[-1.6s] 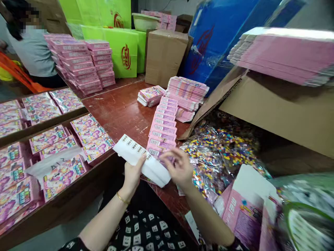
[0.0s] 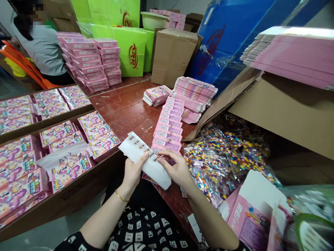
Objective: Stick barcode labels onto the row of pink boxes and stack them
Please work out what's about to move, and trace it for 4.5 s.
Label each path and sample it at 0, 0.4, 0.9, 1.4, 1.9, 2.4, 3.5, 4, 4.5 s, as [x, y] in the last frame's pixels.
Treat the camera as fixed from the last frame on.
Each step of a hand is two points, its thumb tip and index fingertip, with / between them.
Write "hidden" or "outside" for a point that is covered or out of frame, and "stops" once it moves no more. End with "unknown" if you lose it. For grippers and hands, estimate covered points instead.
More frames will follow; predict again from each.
white barcode label sheet: [146, 160] [149, 164] [146, 166] [146, 162] [148, 161] [147, 166] [135, 166] [134, 162] [135, 162]
left hand: [148, 153]/[147, 150] [151, 154]/[150, 152] [147, 152]/[146, 151] [146, 150]/[145, 149] [147, 151]/[146, 149] [142, 148]/[143, 148] [123, 146]/[124, 141] [124, 145]/[125, 140] [126, 146]/[127, 141]
right hand: [159, 158]/[157, 157] [157, 158]/[161, 147] [174, 117]/[177, 109] [173, 112]/[174, 113] [163, 124]/[163, 128] [151, 154]/[150, 153] [174, 109]/[172, 99] unknown

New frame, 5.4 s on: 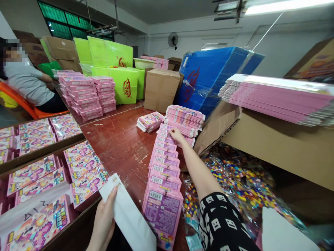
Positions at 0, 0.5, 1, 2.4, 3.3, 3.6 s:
white barcode label sheet: [127, 214] [128, 216] [122, 227] [122, 233] [123, 235] [123, 247]
left hand: [117, 189]/[118, 182] [117, 189]/[119, 182] [109, 194]/[114, 187] [108, 200]/[114, 196] [111, 197]/[107, 198] [106, 197]/[105, 188]
right hand: [169, 131]/[170, 133] [170, 132]/[168, 131] [170, 130]/[173, 123] [115, 202]/[116, 201] [106, 196]/[121, 170] [106, 192]/[121, 165]

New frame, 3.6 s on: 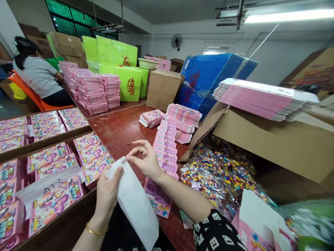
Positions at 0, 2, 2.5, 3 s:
white barcode label sheet: [134, 201] hidden hidden [119, 159]
right hand: [124, 158]/[133, 144] [170, 122]/[171, 122] [169, 123]/[170, 122] [166, 108]/[168, 106]

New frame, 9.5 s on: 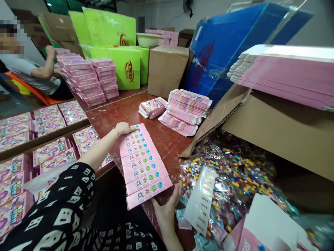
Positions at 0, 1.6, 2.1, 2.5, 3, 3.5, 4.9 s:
white barcode label sheet: [201, 199] [201, 199] [201, 199] [201, 199] [201, 199] [192, 214] [140, 200]
row of pink boxes: [143, 164] [169, 153] [169, 154] [166, 158] stops
left hand: [139, 128]/[129, 130] [146, 147]/[156, 145] [146, 147]/[152, 144] unknown
right hand: [155, 192]/[176, 183] [167, 178]/[177, 168] [189, 167]/[183, 159] [196, 171]/[194, 163] [196, 199]/[214, 196] [196, 227]/[210, 214] [176, 192]/[174, 195]

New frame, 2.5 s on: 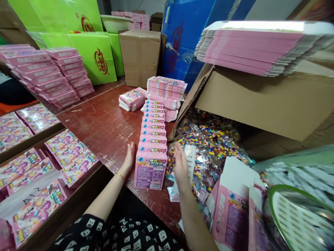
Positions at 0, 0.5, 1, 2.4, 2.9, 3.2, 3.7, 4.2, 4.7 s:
white barcode label sheet: [189, 162] [189, 162] [177, 187] [129, 189] [107, 178] [107, 177] [107, 177] [112, 174] [115, 172]
right hand: [179, 151]/[177, 144] [182, 176]/[197, 169] [181, 197]/[193, 184] [162, 173]/[161, 176] [141, 183]/[143, 182] [144, 182]/[146, 181] [144, 183]/[147, 167] [154, 157]/[155, 141] [157, 145]/[158, 143]

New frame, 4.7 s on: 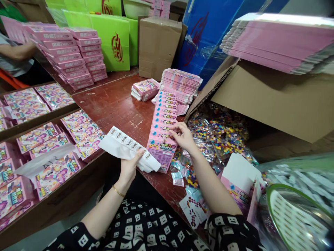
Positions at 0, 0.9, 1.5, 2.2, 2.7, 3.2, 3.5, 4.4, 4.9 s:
left hand: [143, 150]/[136, 144] [146, 150]/[138, 143] [140, 150]/[133, 143] [140, 148]/[133, 143] [137, 147]/[130, 141] [137, 146]/[131, 141] [137, 146]/[132, 142] [131, 145]/[128, 140] [130, 142]/[124, 137]
right hand: [170, 131]/[171, 130] [172, 133]/[174, 135] [148, 158]/[151, 160] [151, 155]/[153, 145] [167, 125]/[169, 114] [168, 119]/[169, 117] [164, 119]/[167, 113] [139, 151]/[143, 156] [144, 149]/[144, 142]

